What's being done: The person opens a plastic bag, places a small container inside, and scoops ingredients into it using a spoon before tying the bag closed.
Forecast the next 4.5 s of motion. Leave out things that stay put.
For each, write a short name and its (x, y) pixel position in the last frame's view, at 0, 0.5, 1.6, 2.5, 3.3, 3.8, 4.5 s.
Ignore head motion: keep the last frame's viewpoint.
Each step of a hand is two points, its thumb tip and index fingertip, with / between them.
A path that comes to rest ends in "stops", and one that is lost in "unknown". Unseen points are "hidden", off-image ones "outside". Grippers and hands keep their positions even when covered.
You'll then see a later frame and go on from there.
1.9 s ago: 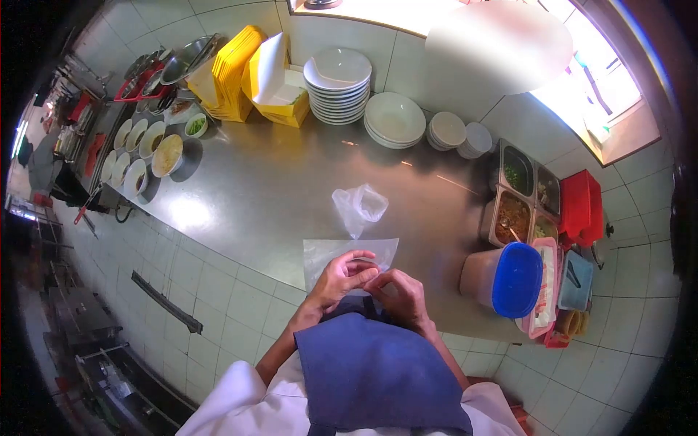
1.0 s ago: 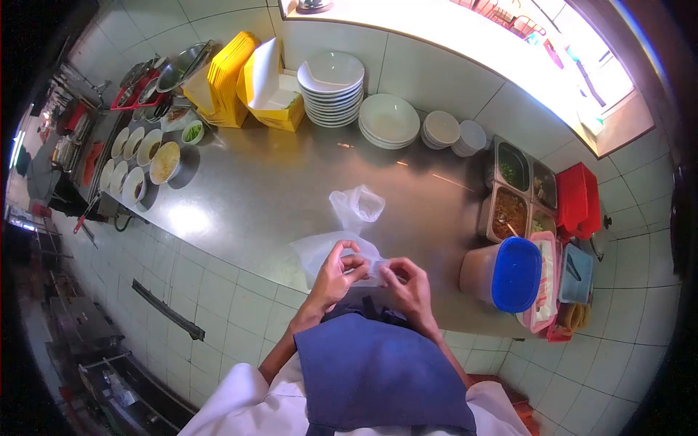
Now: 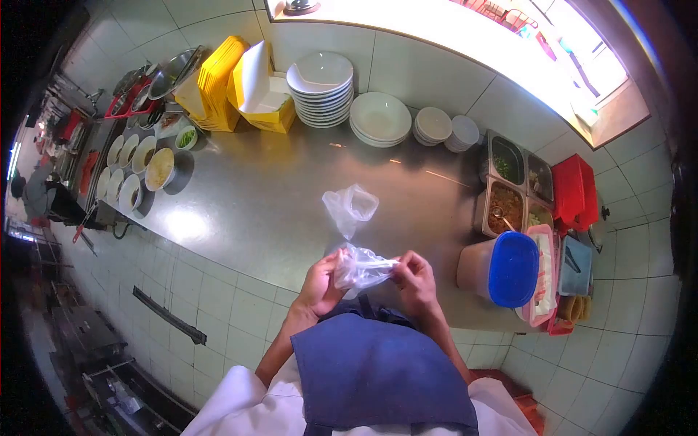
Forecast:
clear plastic bag: (360, 269) (363, 276) (371, 260) (367, 266) (370, 261) (357, 264) (359, 255)
left hand: (336, 250)/(353, 253) (338, 244)/(356, 255) (329, 235)/(327, 219) (360, 268)/(353, 270) (348, 263)/(353, 256) (335, 257)/(346, 250) (339, 253)/(345, 245)
right hand: (397, 264)/(402, 269) (388, 276)/(392, 273) (412, 253)/(400, 241) (388, 257)/(389, 249) (392, 251)/(393, 247) (380, 252)/(374, 251) (383, 259)/(384, 253)

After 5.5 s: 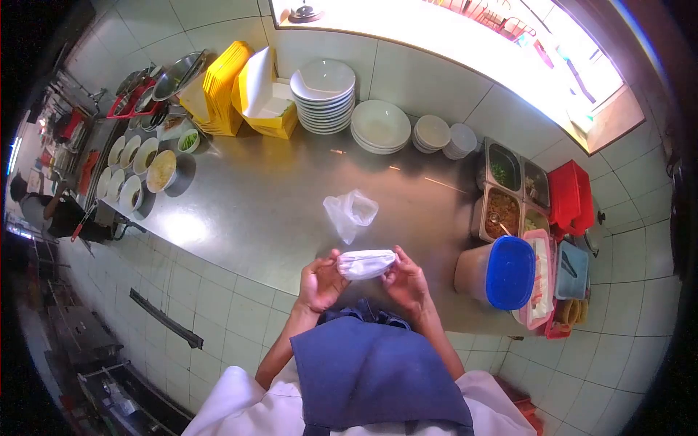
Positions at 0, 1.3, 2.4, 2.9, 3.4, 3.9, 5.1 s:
clear plastic bag: (365, 264) (393, 239) (399, 234) stops
clear plastic bag: (351, 214) (351, 210) (337, 269) (340, 270) (338, 271) stops
left hand: (330, 262)/(336, 252) (358, 214)/(340, 202) (330, 259)/(337, 253) stops
right hand: (395, 254)/(396, 248) (403, 254)/(400, 246) (350, 265)/(351, 250) (353, 260)/(353, 248) (349, 260)/(351, 249) (347, 265)/(349, 254) (348, 264)/(350, 255)

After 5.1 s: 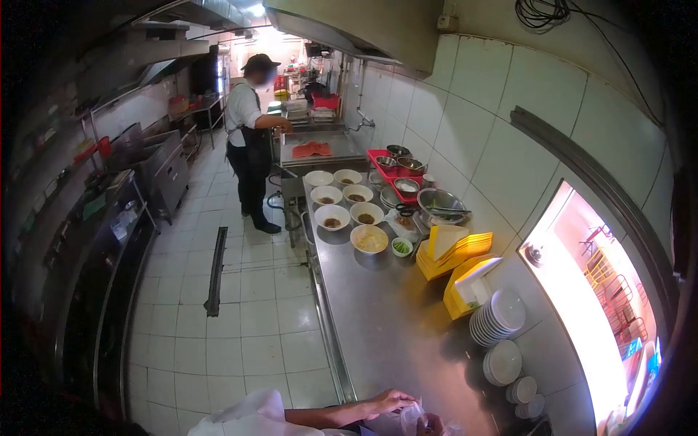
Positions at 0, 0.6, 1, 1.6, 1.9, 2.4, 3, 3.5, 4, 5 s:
clear plastic bag: (412, 417) (410, 417) (410, 417) (410, 416) (409, 416) (410, 416) (415, 406) (421, 419) (422, 414) (443, 396)
left hand: (413, 404)/(418, 405) (413, 401)/(417, 403) (413, 401)/(417, 403) (413, 401)/(417, 404) (413, 401)/(417, 403) (414, 400)/(418, 403) (417, 406)/(416, 399) (411, 411)/(419, 404) (412, 411)/(420, 406) (440, 387)/(441, 382)
right hand: (421, 419)/(426, 416) (417, 421)/(421, 416) (417, 421)/(421, 416) (416, 422)/(421, 416) (416, 421)/(421, 416) (416, 420)/(420, 416) (423, 418)/(427, 414) (437, 427)/(440, 426) (421, 428)/(429, 417) outside

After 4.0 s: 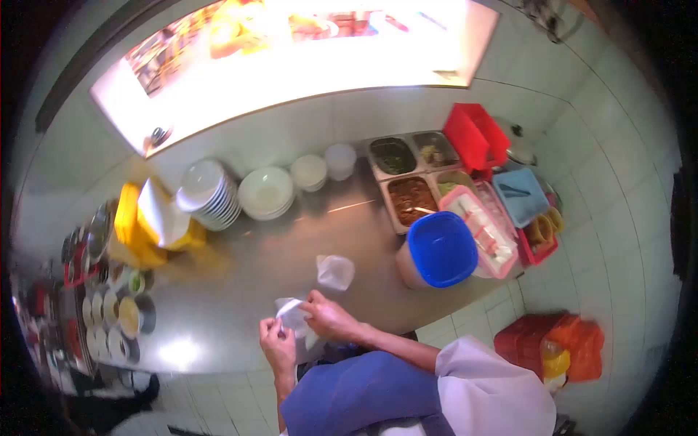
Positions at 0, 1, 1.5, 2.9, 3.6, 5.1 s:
clear plastic bag: (292, 316) (287, 273) (289, 277) (297, 271) (314, 304) (313, 300)
small metal spoon: hidden hidden hidden (374, 162) (313, 304) (346, 250)
left hand: (286, 328)/(281, 318) (275, 274)/(271, 270) (275, 273)/(273, 270) (279, 275)/(277, 266) (302, 315)/(292, 301) (299, 285)/(299, 282)
right hand: (312, 318)/(299, 307) (409, 158)/(402, 156) (393, 163)/(392, 162) (387, 164)/(386, 166) (327, 307)/(323, 302) (354, 265)/(348, 258)

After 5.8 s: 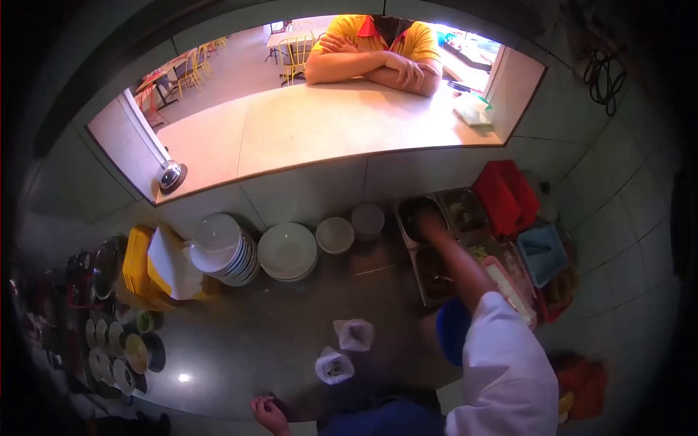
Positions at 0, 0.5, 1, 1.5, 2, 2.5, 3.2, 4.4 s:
small metal spoon: (406, 264) (424, 224) (360, 336) (382, 300) hidden hidden hidden hidden
left hand: (267, 402)/(270, 400) (267, 398)/(270, 398) (268, 398)/(272, 397) (268, 398)/(272, 397) (268, 399)/(270, 398) (341, 347)/(338, 338) (352, 368)/(347, 343) (331, 380)/(313, 370)
right hand: (418, 223)/(418, 218) (435, 231)/(428, 224) (379, 347)/(370, 337) (390, 319)/(388, 304) (421, 231)/(420, 222) (366, 338)/(366, 333) (370, 367)/(361, 347) (360, 362)/(357, 349)

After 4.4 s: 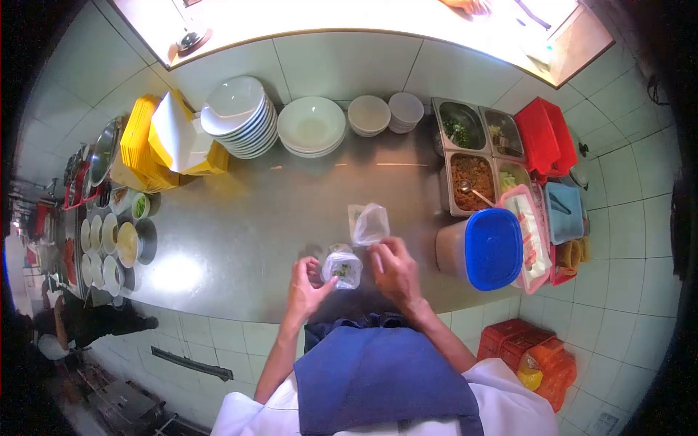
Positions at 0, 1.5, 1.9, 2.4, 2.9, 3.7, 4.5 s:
clear plastic bag: (342, 268) (344, 259) (337, 248) stops
small metal spoon: hidden hidden hidden hidden (467, 131) (385, 228) hidden
left hand: (335, 277)/(316, 263) (332, 273)/(332, 260) (281, 261)/(278, 257) (253, 278)/(252, 277) (246, 273)/(248, 272) (248, 272)/(251, 273) (376, 296)/(391, 277)
right hand: (373, 259)/(374, 242) (361, 282)/(352, 257) (471, 131)/(466, 121) (454, 136)/(456, 133) (480, 135)/(474, 136) (400, 245)/(394, 234) (466, 131)/(466, 126)

